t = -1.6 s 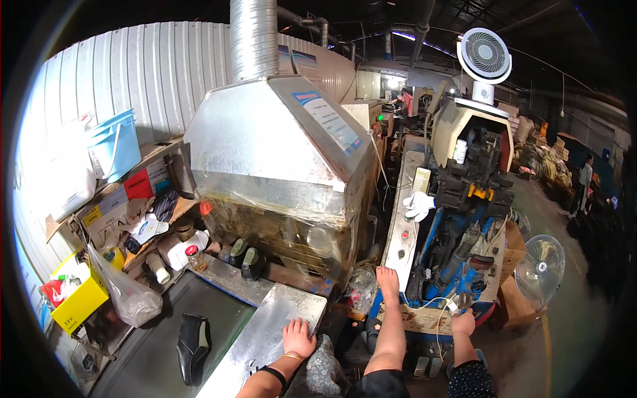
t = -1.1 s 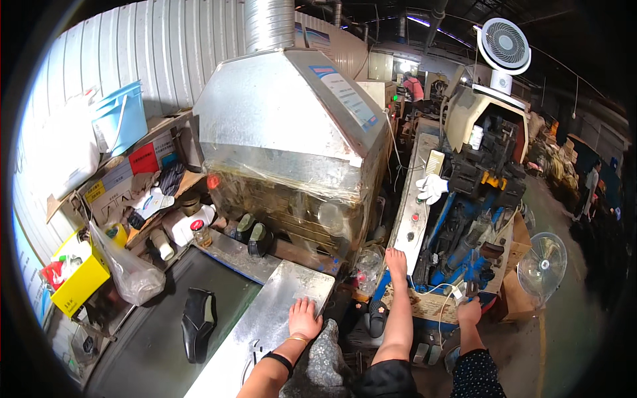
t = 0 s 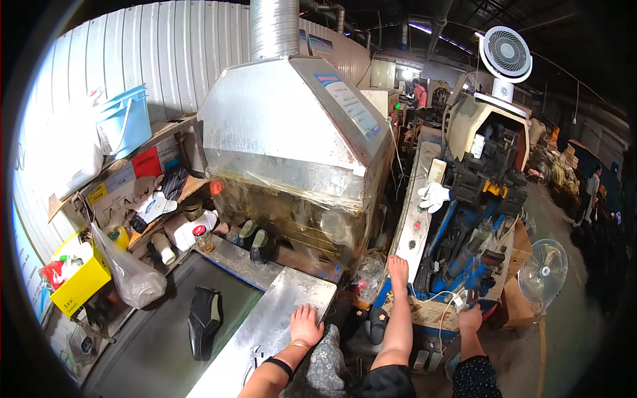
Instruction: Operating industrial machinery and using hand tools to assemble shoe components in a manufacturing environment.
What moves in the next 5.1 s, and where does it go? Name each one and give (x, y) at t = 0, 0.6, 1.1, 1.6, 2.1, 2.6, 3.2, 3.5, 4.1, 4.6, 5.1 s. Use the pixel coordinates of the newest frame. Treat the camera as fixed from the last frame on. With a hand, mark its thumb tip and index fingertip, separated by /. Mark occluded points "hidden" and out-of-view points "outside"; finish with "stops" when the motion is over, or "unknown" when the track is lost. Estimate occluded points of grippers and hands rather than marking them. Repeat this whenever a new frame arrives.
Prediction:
left hand: (322, 324)/(314, 308) (323, 324)/(315, 308) (322, 325)/(315, 309) (322, 323)/(313, 307) (322, 325)/(314, 309) (323, 323)/(315, 307) (322, 324)/(314, 308) (322, 324)/(314, 308) (322, 325)/(314, 309) (323, 324)/(315, 309) (309, 320)/(303, 306)

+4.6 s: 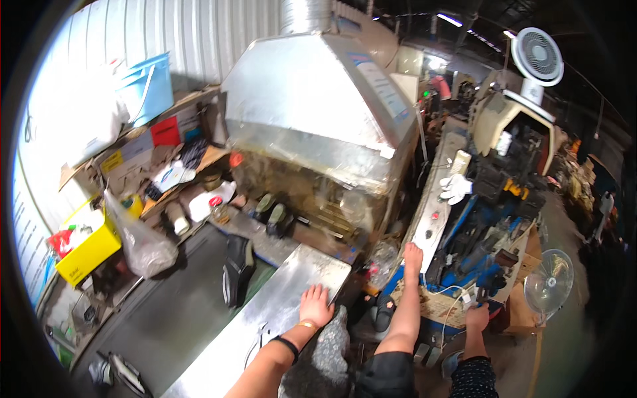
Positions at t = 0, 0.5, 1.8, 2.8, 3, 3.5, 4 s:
black leather shoe on a green last with white insole: (237, 270) (237, 270) (280, 327) (347, 381) (338, 373) (338, 356) (334, 366)
left hand: (333, 305)/(326, 289) (319, 299)/(314, 285) (259, 368)/(282, 342) (356, 364)/(350, 325) (344, 344)/(344, 319) (355, 325)/(350, 303) (336, 338)/(331, 323)
right hand: (474, 307)/(483, 306) (474, 306)/(485, 302) (385, 290)/(392, 287) (360, 349)/(366, 336) (361, 332)/(361, 324) (365, 341)/(363, 335) (345, 349)/(347, 352)

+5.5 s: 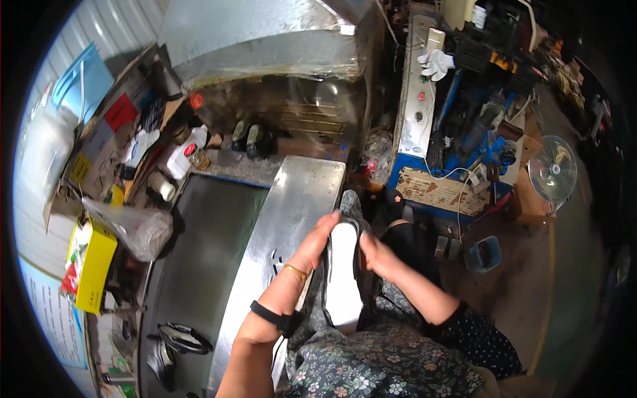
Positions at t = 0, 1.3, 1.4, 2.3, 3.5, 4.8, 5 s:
black leather shoe on a green last with white insole: (343, 274) (343, 272) (351, 277) (324, 152) (287, 133) stops
black leather shoe on a last with white insole: (185, 338) (185, 338) (185, 338) (185, 338) (360, 279) (354, 282) (354, 282)
left hand: (336, 214)/(348, 220) (339, 224)/(345, 217) (357, 230)/(356, 218) (267, 227)/(262, 215) (363, 277)/(338, 229) (348, 252)/(339, 237) (348, 249)/(340, 236)
right hand: (358, 240)/(355, 235) (349, 228)/(340, 216) (360, 231)/(349, 215) (336, 155)/(335, 139) (359, 244)/(358, 228) (354, 264)/(363, 264) (360, 260)/(362, 260)

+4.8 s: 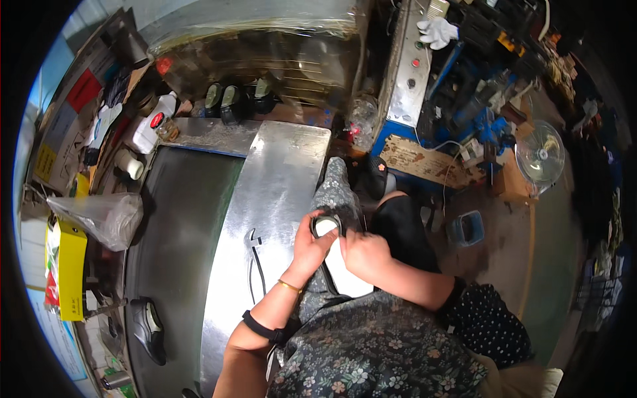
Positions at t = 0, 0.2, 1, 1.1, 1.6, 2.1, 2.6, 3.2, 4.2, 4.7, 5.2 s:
black leather shoe on a last with white insole: (340, 259) (343, 259) (336, 254) (331, 255) (333, 256) (338, 254) (340, 257) (335, 260) (330, 242) (312, 244) (320, 249)
left hand: (336, 230)/(326, 213) (337, 228)/(328, 212) (340, 229)/(330, 209) (334, 231)/(325, 211) (334, 231)/(325, 212) (339, 232)/(330, 213) (341, 234)/(331, 215) (334, 240)/(325, 217) (299, 240)/(305, 229) (303, 219)/(292, 234) (304, 247)/(296, 264)
right hand: (343, 243)/(352, 242) (350, 239)/(351, 238) (362, 282)/(366, 253) (358, 283)/(360, 256) (364, 285)/(362, 255) (369, 285)/(369, 260) (368, 288)/(368, 262) (355, 279)/(354, 260) (346, 251)/(343, 238) (325, 251)/(333, 238) (333, 256)/(335, 242)

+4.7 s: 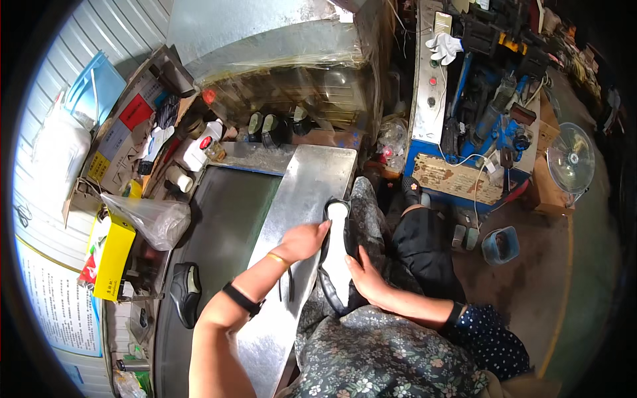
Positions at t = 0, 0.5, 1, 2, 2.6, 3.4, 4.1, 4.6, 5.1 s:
black leather shoe on a last with white insole: (338, 253) (345, 257) (349, 252) (494, 101) (525, 74) (517, 75) stops
left hand: (327, 227)/(319, 242) (326, 251)/(320, 268) (332, 222)/(329, 233) (374, 273)/(375, 260) (379, 262)/(378, 254) stops
right hand: (347, 257)/(358, 248) (354, 261)/(358, 251) (352, 261)/(371, 243) (499, 145)/(509, 117) (520, 78)/(528, 67) (511, 92)/(522, 76) stops

